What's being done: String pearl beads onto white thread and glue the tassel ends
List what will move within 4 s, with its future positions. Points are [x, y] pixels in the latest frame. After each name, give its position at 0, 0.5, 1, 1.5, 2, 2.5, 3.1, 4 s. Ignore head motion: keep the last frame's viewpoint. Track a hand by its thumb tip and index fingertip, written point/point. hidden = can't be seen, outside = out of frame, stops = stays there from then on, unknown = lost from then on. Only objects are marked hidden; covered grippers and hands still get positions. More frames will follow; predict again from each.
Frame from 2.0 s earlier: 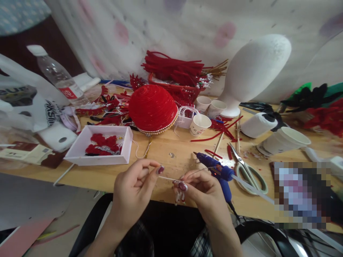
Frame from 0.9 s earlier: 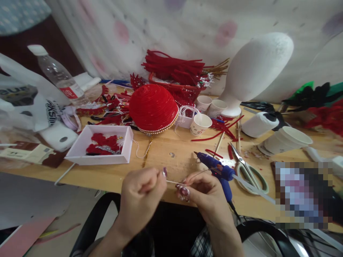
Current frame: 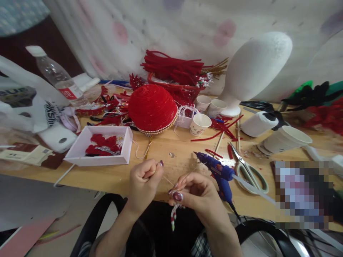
white thread with pearl beads: [175, 203] [177, 179] [172, 183] [177, 186] [173, 161] [177, 167] [171, 166] [166, 155]
left hand: [157, 162]/[142, 181] [181, 193]/[178, 226] [183, 193]/[175, 221] [157, 161]/[141, 181] [164, 159]/[144, 181] [169, 178]/[160, 196] [162, 157]/[162, 170] [162, 148]/[149, 165]
right hand: [175, 197]/[180, 189] [175, 179]/[181, 178] [173, 177]/[177, 177] [175, 201]/[178, 177] [178, 166]/[176, 168] [189, 171]/[190, 170] [188, 163]/[181, 169] [178, 162]/[178, 161]

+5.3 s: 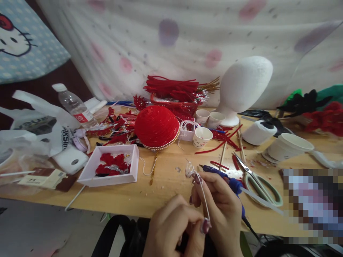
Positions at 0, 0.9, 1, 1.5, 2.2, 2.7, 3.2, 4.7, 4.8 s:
white thread with pearl beads: [192, 173] [182, 178] [182, 178] [176, 180] [174, 181] [179, 185] [174, 183] [179, 193] [179, 193]
left hand: [200, 214]/[206, 237] [175, 190]/[185, 185] [176, 188]/[183, 180] [172, 185]/[178, 186] [173, 184]/[180, 184] [176, 187]/[179, 187] [174, 188]/[179, 183] [177, 186]/[181, 185] [179, 186]/[182, 189]
right hand: [196, 179]/[192, 181] [192, 188]/[185, 185] [191, 188]/[183, 184] [187, 187]/[179, 188] [185, 187]/[181, 190] [185, 183]/[182, 190] [185, 183]/[182, 186] [188, 189]/[187, 195] [190, 188]/[188, 193]

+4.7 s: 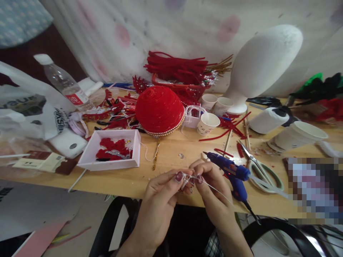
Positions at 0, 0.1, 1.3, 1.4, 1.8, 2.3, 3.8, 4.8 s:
white thread with pearl beads: [188, 179] [187, 179] [191, 182] [190, 182] [192, 187] [195, 197] [186, 181] [181, 175]
left hand: [187, 172]/[189, 172] [188, 173]/[191, 175] [194, 174]/[193, 189] [192, 173]/[193, 189] [199, 181]/[195, 195] [201, 192]/[193, 202] [193, 178]/[192, 178] [185, 167]/[181, 175]
right hand: [197, 176]/[195, 181] [198, 174]/[196, 179] [195, 172]/[195, 179] [195, 172]/[195, 177] [194, 171]/[203, 193] [198, 169]/[221, 199] [213, 153]/[217, 172] [193, 173]/[196, 190]

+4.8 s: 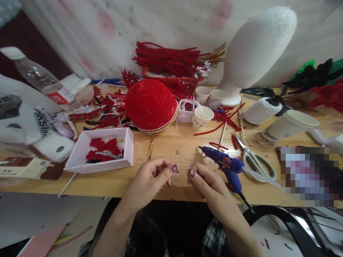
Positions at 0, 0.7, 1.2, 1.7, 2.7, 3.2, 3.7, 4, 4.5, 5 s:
white thread with pearl beads: [175, 172] [181, 168] [183, 168] [181, 167] [182, 184] [189, 186] [188, 184] [187, 182] stops
left hand: [179, 163]/[175, 171] [172, 168]/[176, 170] [175, 168]/[180, 168] [176, 167]/[181, 167] [178, 176]/[176, 185] [186, 185]/[176, 182] [189, 179]/[192, 175] [189, 177]/[191, 172] [187, 177]/[192, 172] [187, 178]/[194, 174]
right hand: [187, 170]/[190, 185] [187, 165]/[185, 174] [191, 167]/[187, 172] [193, 168]/[185, 169] [180, 188]/[181, 195] [187, 187]/[189, 191] [194, 174]/[187, 188] [187, 189]/[186, 185] [190, 183]/[189, 187] [188, 186]/[189, 185]

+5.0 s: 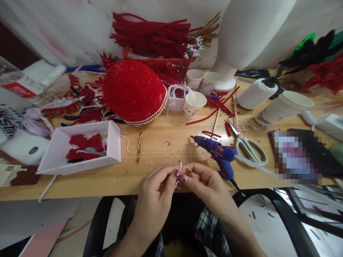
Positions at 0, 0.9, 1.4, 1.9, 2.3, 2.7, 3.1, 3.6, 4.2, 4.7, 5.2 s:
white thread with pearl beads: [179, 174] [185, 176] [187, 175] [185, 175] [182, 176] [183, 177] [180, 181] [182, 181] [181, 180] [183, 176] [183, 178]
left hand: [177, 171]/[185, 166] [185, 170]/[186, 177] [195, 171]/[184, 175] [183, 175]/[186, 180] [177, 173]/[181, 179] [176, 177]/[182, 180] [173, 173]/[175, 176] [179, 170]/[178, 177] [178, 171]/[177, 179] [176, 173]/[179, 180] [176, 173]/[175, 176]
right hand: [177, 181]/[179, 179] [188, 170]/[186, 175] [189, 168]/[187, 173] [188, 170]/[187, 176] [190, 172]/[185, 180] [190, 179]/[180, 177] [190, 183]/[178, 179] [191, 176]/[185, 181] [187, 180]/[178, 179] [188, 175]/[185, 177] [185, 175]/[178, 173]

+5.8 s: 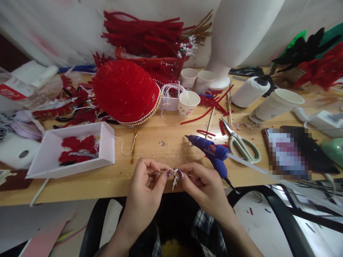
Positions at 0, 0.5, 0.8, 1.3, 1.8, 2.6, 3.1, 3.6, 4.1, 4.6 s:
white thread with pearl beads: [175, 177] [177, 176] [180, 176] [181, 173] [177, 168] [171, 170] [170, 167] [173, 165] [174, 166] [175, 168]
left hand: [166, 171]/[156, 172] [166, 176]/[172, 183] [170, 179]/[183, 180] [175, 172]/[179, 175] [171, 170]/[178, 164] [165, 164]/[170, 170] [164, 163]/[168, 164] [170, 162]/[174, 166] [173, 162]/[168, 156] [167, 167]/[176, 167]
right hand: [179, 175]/[173, 175] [181, 170]/[180, 176] [182, 167]/[178, 173] [182, 166]/[178, 166] [179, 168]/[175, 169] [178, 170]/[171, 171] [177, 167]/[173, 167] [180, 163]/[176, 163] stops

